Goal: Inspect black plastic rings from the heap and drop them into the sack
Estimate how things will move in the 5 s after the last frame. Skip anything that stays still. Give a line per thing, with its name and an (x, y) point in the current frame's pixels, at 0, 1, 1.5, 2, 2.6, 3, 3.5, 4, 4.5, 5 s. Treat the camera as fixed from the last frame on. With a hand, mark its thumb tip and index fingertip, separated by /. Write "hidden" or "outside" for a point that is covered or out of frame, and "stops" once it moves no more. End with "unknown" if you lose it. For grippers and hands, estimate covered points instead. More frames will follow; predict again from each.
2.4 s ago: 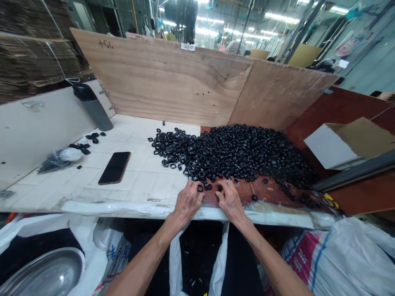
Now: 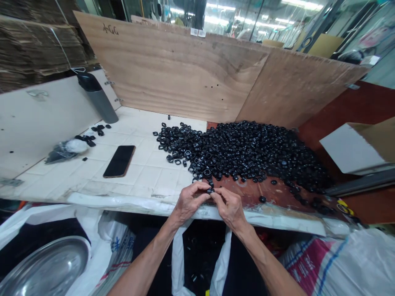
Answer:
black plastic ring: (209, 191) (210, 201) hidden hidden hidden hidden hidden hidden hidden hidden
black plastic ring insert: (211, 191) (212, 201) hidden hidden hidden hidden hidden hidden hidden hidden
black plastic ring insert: (262, 200) (262, 200) (262, 200) (257, 197) (221, 190) (215, 191) stops
left hand: (209, 194)/(210, 189) (208, 205)/(212, 200) (211, 191)/(213, 185) (209, 194)/(210, 190) stops
right hand: (214, 193)/(211, 195) (213, 202)/(213, 203) (221, 194)/(220, 185) (257, 197)/(254, 193) (222, 191)/(221, 187) (216, 194)/(214, 189) (215, 193)/(212, 191) (217, 193)/(213, 193) (214, 193)/(214, 186) (216, 194)/(210, 190)

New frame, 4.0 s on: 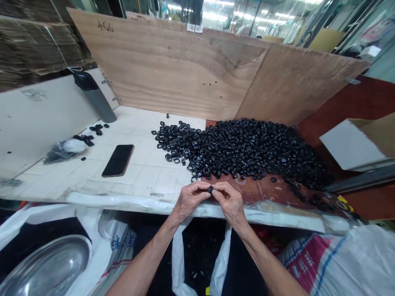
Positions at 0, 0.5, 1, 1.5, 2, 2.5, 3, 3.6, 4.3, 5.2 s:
right hand: (216, 191)/(212, 191) (213, 191)/(213, 184) (215, 192)/(209, 188) (213, 188)/(213, 196) (214, 191)/(214, 197) (212, 189)/(210, 189) (210, 186)/(215, 197) (212, 188)/(215, 195) (212, 188)/(214, 193) (213, 193)/(215, 199)

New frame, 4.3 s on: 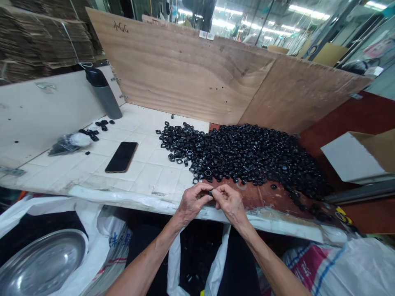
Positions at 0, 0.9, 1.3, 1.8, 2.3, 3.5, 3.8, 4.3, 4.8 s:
left hand: (212, 196)/(213, 191) (212, 196)/(212, 191) (213, 203)/(215, 197) (211, 227)/(211, 220) (218, 194)/(215, 187) (221, 196)/(222, 189) (223, 196)/(221, 189) (223, 197)/(225, 192) (223, 196)/(225, 191)
right hand: (213, 191)/(216, 195) (215, 195)/(216, 201) (217, 200)/(216, 199) (225, 208)/(227, 217) (231, 182)/(237, 173) (227, 192)/(223, 188) (226, 194)/(223, 190) (226, 191)/(225, 198) (227, 191)/(223, 192)

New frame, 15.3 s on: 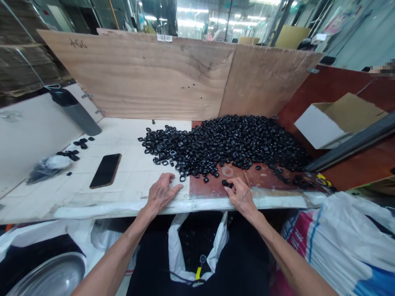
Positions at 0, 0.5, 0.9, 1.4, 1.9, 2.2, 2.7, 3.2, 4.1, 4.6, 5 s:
black plastic ring: (182, 178) (182, 178) (185, 185) (193, 184) stops
black plastic ring insert: (225, 183) (224, 185) (225, 183) (198, 183) (198, 184) (197, 185) (197, 185) (201, 182) (196, 184) stops
left hand: (180, 184)/(175, 178) (183, 184)/(182, 179) (185, 187)/(185, 184) (193, 189)/(192, 185) (196, 190)/(194, 185) stops
right hand: (229, 187)/(228, 185) (227, 189)/(228, 189) (226, 192)/(227, 190) (199, 186)/(195, 181) (198, 187)/(197, 183) (198, 188)/(197, 184) (198, 187)/(196, 183) (200, 185)/(199, 179) (198, 186)/(196, 180) (197, 186)/(197, 180) (197, 187)/(196, 188)

